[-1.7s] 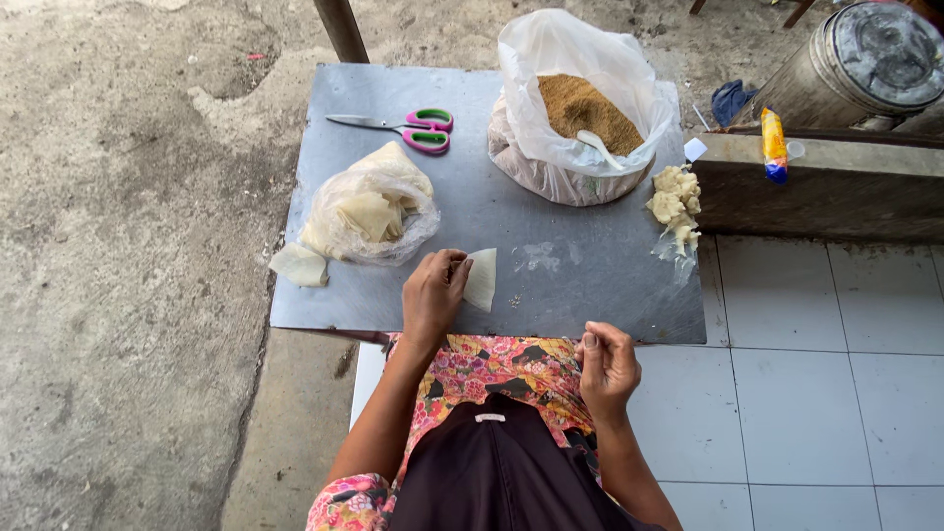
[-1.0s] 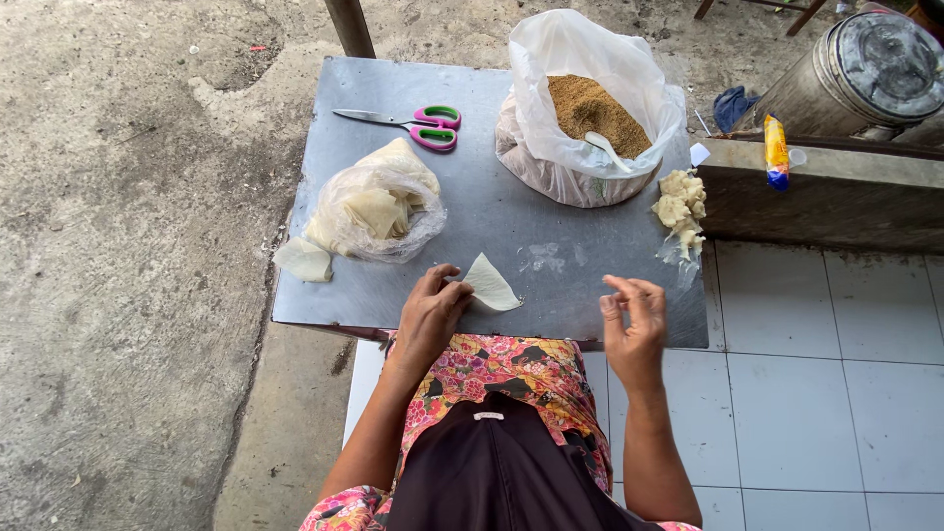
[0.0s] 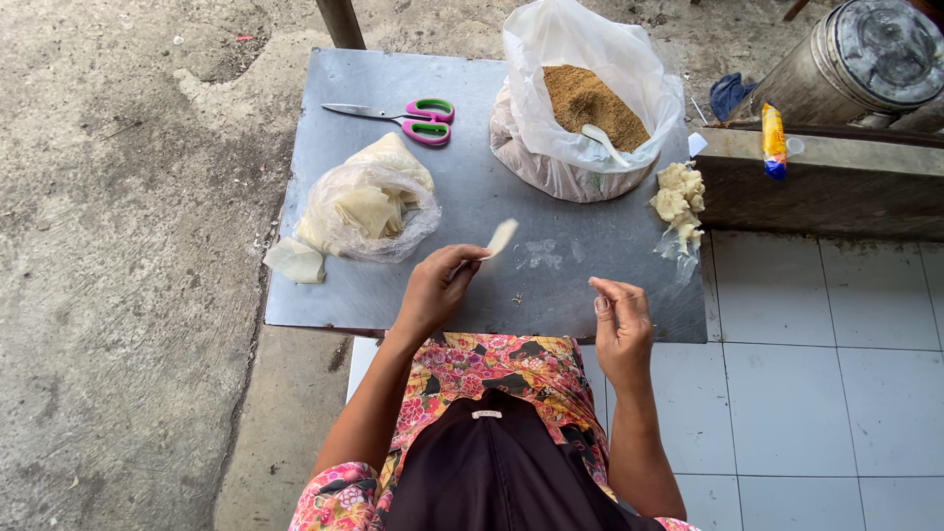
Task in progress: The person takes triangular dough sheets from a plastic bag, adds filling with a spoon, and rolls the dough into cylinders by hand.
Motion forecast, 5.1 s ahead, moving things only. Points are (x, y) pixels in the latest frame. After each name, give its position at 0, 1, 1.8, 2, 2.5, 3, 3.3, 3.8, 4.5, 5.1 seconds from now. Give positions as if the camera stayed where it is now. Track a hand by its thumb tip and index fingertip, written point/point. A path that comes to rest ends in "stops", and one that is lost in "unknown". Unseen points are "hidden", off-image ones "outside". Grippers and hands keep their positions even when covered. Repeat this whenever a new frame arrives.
triangular dough wrapper: (499, 240) (478, 269) (521, 288) stops
white plastic spoon: (600, 139) (600, 139) (600, 139) (600, 139) (600, 139) (600, 139) (600, 139) (600, 139) (600, 139) (621, 122)
left hand: (473, 267)/(481, 255) (457, 266)/(465, 252) (497, 297)/(503, 285) (496, 302)/(503, 287) stops
right hand: (599, 296)/(594, 282) (511, 335)/(517, 294) (615, 141)/(625, 144) (611, 140)/(617, 125) (702, 258)/(689, 238) (684, 267)/(667, 252) (570, 288)/(548, 269) (558, 287)/(527, 275) (573, 263)/(547, 258) (633, 139)/(635, 127)

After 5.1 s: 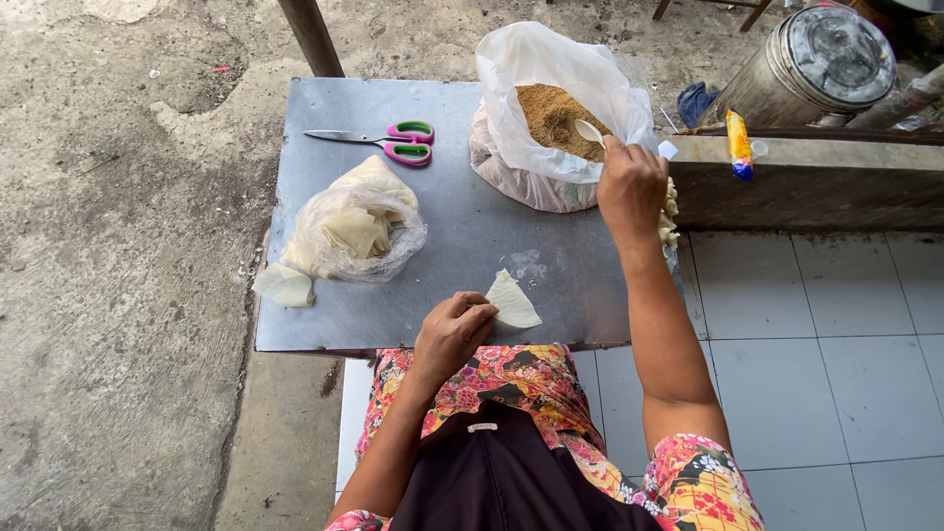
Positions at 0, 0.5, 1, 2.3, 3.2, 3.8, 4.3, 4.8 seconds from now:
white plastic spoon: (593, 134) (598, 140) (600, 141) (537, 279) (567, 144) stops
left hand: (491, 320)/(492, 309) (494, 320)/(491, 310) (492, 320)/(488, 308) (482, 316)/(480, 298) (477, 309)/(473, 291) (484, 314)/(482, 291) (486, 313)/(477, 291) (489, 312)/(487, 300)
right hand: (606, 150)/(607, 139) (624, 153)/(614, 145) (629, 159)/(621, 150) (574, 295)/(569, 287) (586, 167)/(613, 138) (529, 328)/(532, 311) (530, 322)/(536, 315) (532, 316)/(528, 307)

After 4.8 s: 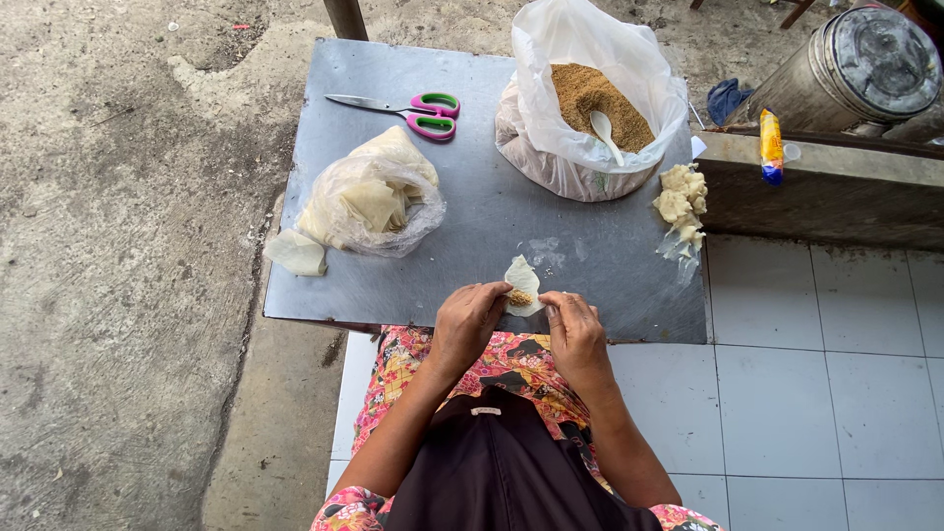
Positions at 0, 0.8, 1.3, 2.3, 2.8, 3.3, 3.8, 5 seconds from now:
triangular dough wrapper: (522, 289) (521, 282) (519, 280) (522, 276) (521, 278) (520, 279) (519, 271) (520, 269)
left hand: (506, 299)/(505, 286) (512, 304)/(510, 286) (513, 320)/(513, 296) (514, 293)/(514, 281) (510, 285)/(505, 278) (514, 294)/(507, 286) (514, 287)/(504, 276) (514, 280)/(506, 272)
right hand: (548, 307)/(545, 297) (522, 307)/(526, 295) (527, 320)/(522, 300) (529, 291)/(528, 281) (520, 306)/(523, 292) (524, 299)/(525, 283) (521, 294)/(521, 283) (526, 282)/(524, 272)

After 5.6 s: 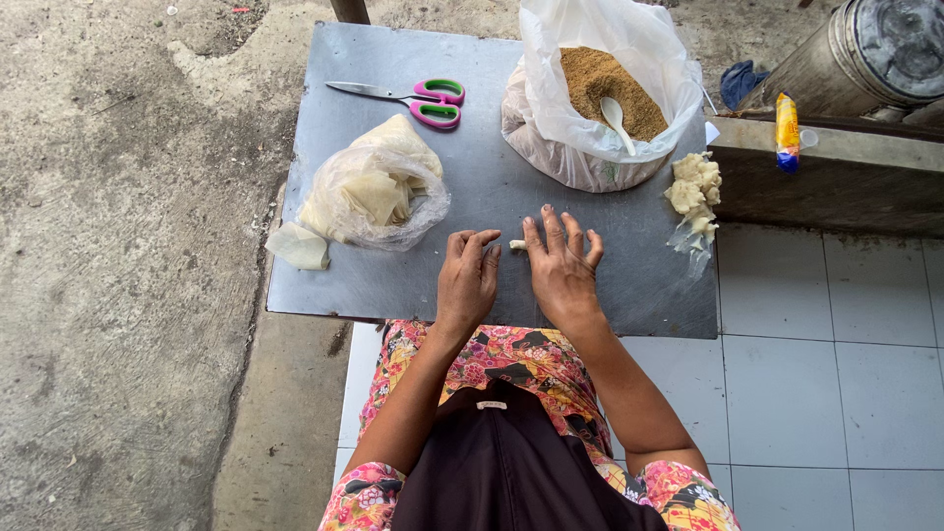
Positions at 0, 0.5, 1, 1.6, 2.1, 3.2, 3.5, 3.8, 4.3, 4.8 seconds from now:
triangular dough wrapper: (521, 245) (525, 243) (523, 348) hidden hidden hidden hidden hidden hidden hidden
stack of triangular dough sheets: (373, 196) (373, 196) (373, 196) (373, 196) (377, 176) (349, 204) (410, 245) (488, 298) (495, 307) (522, 326)
left hand: (497, 249)/(493, 231) (496, 249)/(494, 232) (488, 251)/(490, 238) (416, 212)/(388, 184) (398, 187)/(370, 160) (323, 213)/(299, 201) (368, 238)/(350, 213) (457, 275)/(453, 245) (495, 328)/(492, 320) (507, 344)/(512, 335)
right hand: (544, 256)/(528, 222) (535, 254)/(531, 235) (535, 351)/(523, 331) (490, 330)/(484, 320) (500, 363)/(492, 342) (493, 378)/(479, 352) (511, 342)/(500, 308) (518, 288)/(507, 251) (515, 314)/(524, 313) (538, 319)/(548, 329)

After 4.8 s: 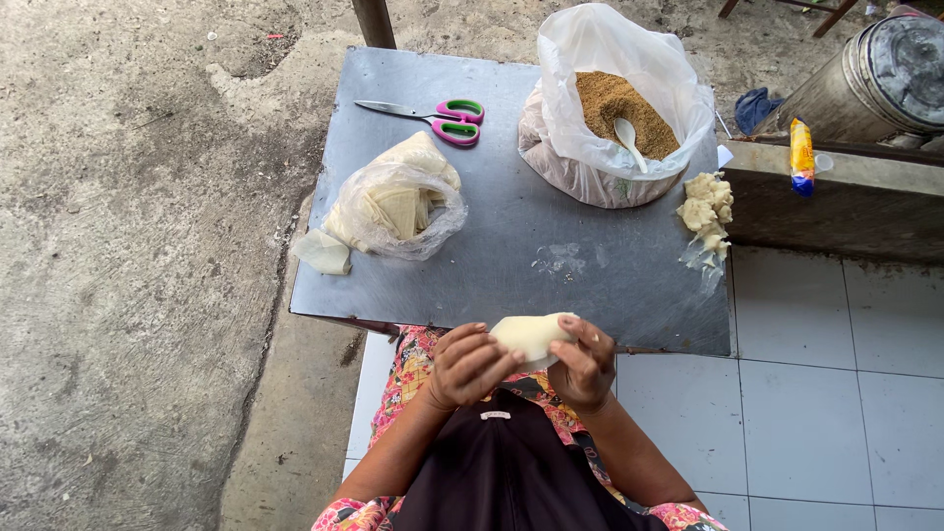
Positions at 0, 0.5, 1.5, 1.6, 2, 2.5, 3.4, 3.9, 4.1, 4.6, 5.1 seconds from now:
stack of triangular dough sheets: (531, 338) (529, 306) (519, 313) (524, 312) (523, 311) (502, 311) (513, 312) (524, 308) (529, 306) (523, 284) (475, 286)
thin triangular dough sheet: hidden hidden hidden hidden hidden hidden hidden (491, 322) (478, 313) (435, 286) (411, 280)
left hand: (515, 358)/(521, 349) (539, 342)/(520, 314) (498, 316)/(503, 312) (495, 315)/(500, 311) (494, 312)/(503, 312) (496, 320)/(500, 309) (507, 323)/(508, 319) (486, 315)/(493, 309) (473, 309)/(476, 305) (433, 286)/(435, 278) (410, 289)/(403, 280)
right hand: (547, 335)/(557, 345) (546, 324)/(558, 312) (544, 319)/(557, 299) (550, 314)/(562, 296) (549, 318)/(544, 313) (521, 337)/(534, 318) (520, 336)/(533, 311) (542, 317)/(553, 300) (552, 312)/(561, 294) (550, 292)/(550, 281) (485, 348)/(490, 301)

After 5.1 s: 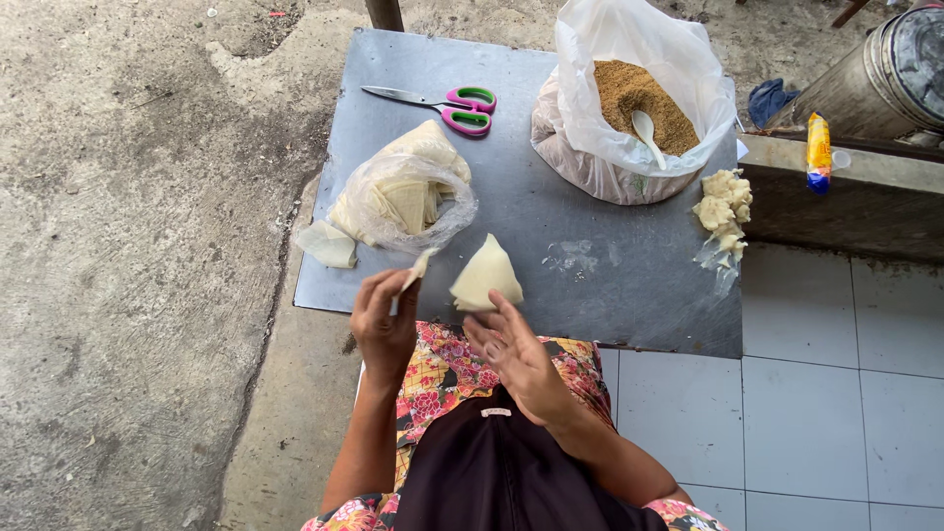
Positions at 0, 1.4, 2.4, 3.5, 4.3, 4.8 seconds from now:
stack of triangular dough sheets: (487, 279) (487, 279) (487, 279) (487, 279) (495, 295) (493, 299)
thin triangular dough sheet: hidden (510, 316) (505, 189) (509, 198) hidden hidden
thin triangular dough sheet: (416, 271) (490, 344) (476, 330) (498, 310) (508, 190) (507, 189)
left hand: (416, 281)/(408, 272) (490, 322)/(495, 318) (477, 328)/(476, 322) (486, 312)/(465, 270) (492, 296)/(476, 278) (490, 301)/(479, 287)
right hand: (491, 343)/(496, 294) (528, 310)/(526, 304) (506, 214)/(502, 202) (502, 296)/(489, 280) (509, 219)/(504, 204) (509, 224)/(503, 207)

